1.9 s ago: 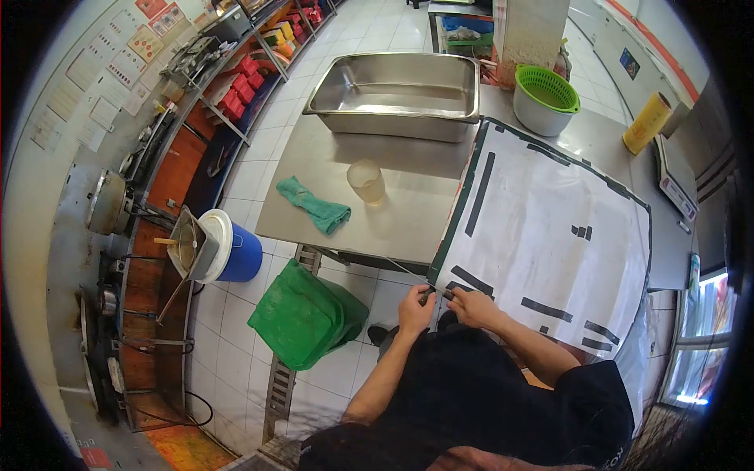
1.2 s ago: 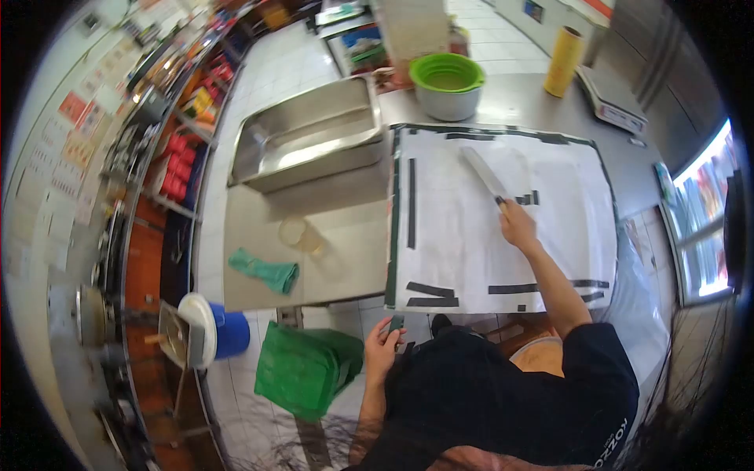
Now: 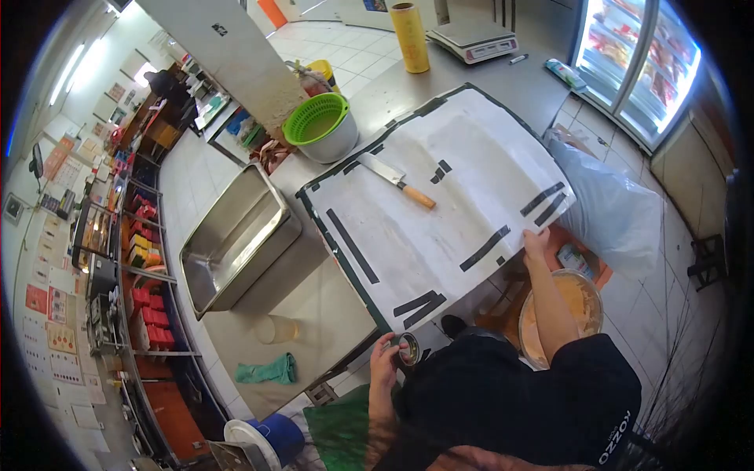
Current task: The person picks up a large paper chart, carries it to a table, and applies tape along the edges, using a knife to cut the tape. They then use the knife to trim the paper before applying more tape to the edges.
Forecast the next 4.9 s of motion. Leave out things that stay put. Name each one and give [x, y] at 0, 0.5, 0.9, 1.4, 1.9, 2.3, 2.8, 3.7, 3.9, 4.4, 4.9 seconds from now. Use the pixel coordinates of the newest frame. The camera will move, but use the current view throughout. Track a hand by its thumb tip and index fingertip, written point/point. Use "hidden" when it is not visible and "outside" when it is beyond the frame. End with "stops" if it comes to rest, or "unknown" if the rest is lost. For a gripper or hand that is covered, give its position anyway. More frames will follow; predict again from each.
roll of dark green tape: [405, 349] [438, 322] [447, 313] [432, 325] [451, 320] [453, 300] [452, 301] [460, 291] [488, 271] [523, 235] [519, 238]
left hand: [399, 347]/[395, 334] [427, 334]/[419, 311] [440, 329]/[427, 311] [422, 341]/[414, 338] [417, 339]/[413, 337] [408, 333]/[403, 334] [411, 327]/[407, 328] [403, 324]/[411, 322] [399, 326]/[406, 324] [409, 320]/[418, 314] [414, 312]/[428, 305]
right hand: [525, 229]/[538, 222] [466, 327]/[464, 308] [467, 331]/[459, 324] [459, 338]/[450, 334] [459, 329]/[459, 315] [449, 312]/[448, 300] [447, 312]/[449, 299] [455, 302]/[456, 290] [484, 282]/[481, 272] [518, 245]/[517, 237] [515, 245]/[515, 237]

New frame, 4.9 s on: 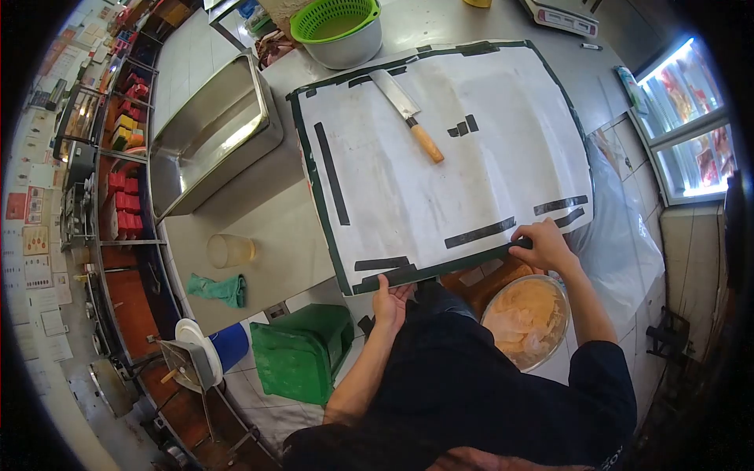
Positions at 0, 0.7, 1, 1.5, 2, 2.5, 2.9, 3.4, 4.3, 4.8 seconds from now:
roll of dark green tape: [522, 245] [520, 247] [520, 248] [529, 244] [536, 243] [543, 243] [544, 241] [553, 238] [564, 229] [567, 227]
left hand: [379, 275]/[397, 271] [418, 272]/[428, 269] [434, 266]/[440, 263] [449, 258]/[454, 255] [467, 254]/[473, 254] [482, 250]/[487, 249] [482, 247]/[493, 249] [499, 247]/[497, 248] [508, 238]/[515, 246] [518, 235]/[515, 236]
right hand: [514, 251]/[518, 241] [511, 253]/[516, 243] [511, 254]/[517, 244] [517, 254]/[522, 241] [528, 252]/[533, 240] [535, 250]/[539, 240] [537, 249]/[540, 238] [548, 243]/[551, 236] [561, 237]/[564, 230] [562, 235]/[566, 227]

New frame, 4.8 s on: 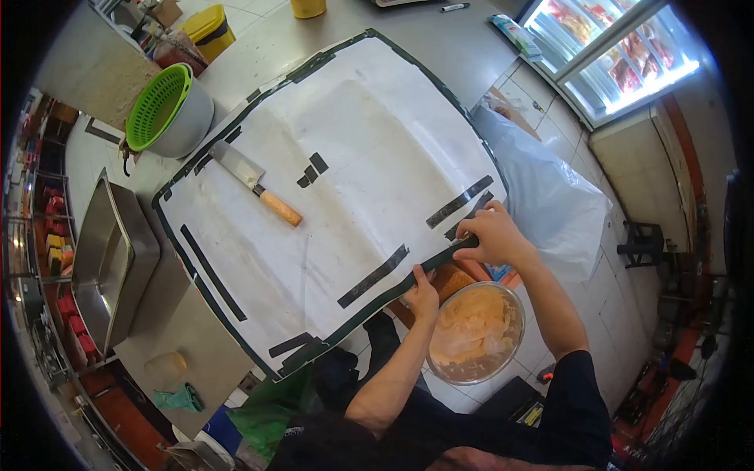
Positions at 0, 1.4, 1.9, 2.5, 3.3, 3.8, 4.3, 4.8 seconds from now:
roll of dark green tape: [468, 241] [485, 216] [485, 214] [494, 211] [492, 205] [499, 201] [514, 198] [515, 197]
left hand: [416, 264]/[416, 262] [431, 256]/[432, 257] [437, 250]/[439, 249] [445, 243]/[447, 241] [458, 227]/[465, 228] [469, 219]/[476, 221] [464, 231]/[470, 233] [481, 216]/[486, 221]
right hand: [463, 254]/[466, 242] [489, 228]/[490, 218] [486, 230]/[491, 215] [497, 227]/[498, 212] [497, 216]/[500, 204] [500, 216]/[504, 203] [511, 210]/[517, 198] [512, 210]/[518, 200]

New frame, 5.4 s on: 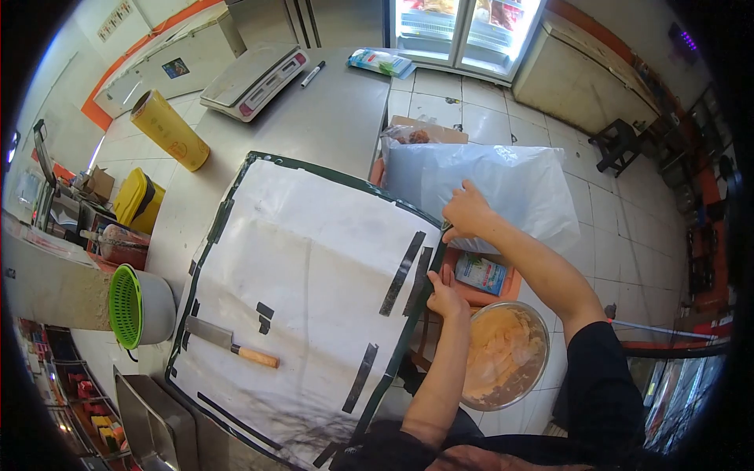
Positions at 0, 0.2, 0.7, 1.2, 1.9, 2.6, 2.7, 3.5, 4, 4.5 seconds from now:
knife with wooden handle: [231, 344] [231, 344] [231, 344] [231, 344] [231, 344] [231, 344] [231, 344] [264, 373] [291, 393] [453, 395]
roll of dark green tape: [448, 226] [442, 229] [446, 233] [451, 233] [470, 226] [470, 226] [470, 226] [474, 262] [473, 262] [464, 263]
left hand: [429, 271]/[439, 269] [429, 271]/[440, 269] [433, 258]/[441, 261] [439, 258]/[444, 251] [438, 264]/[453, 261] [447, 248]/[446, 210] [446, 251]/[447, 217] [457, 257]/[459, 237] [453, 264]/[461, 238] [467, 269]/[474, 240]
right hand: [449, 243]/[458, 220] [445, 244]/[451, 221] [444, 247]/[452, 226] [448, 253]/[443, 234] [453, 255]/[453, 259] [452, 251]/[450, 249] [448, 255]/[446, 251] [254, 369]/[248, 357] [306, 409]/[303, 395] [459, 433]/[461, 421]

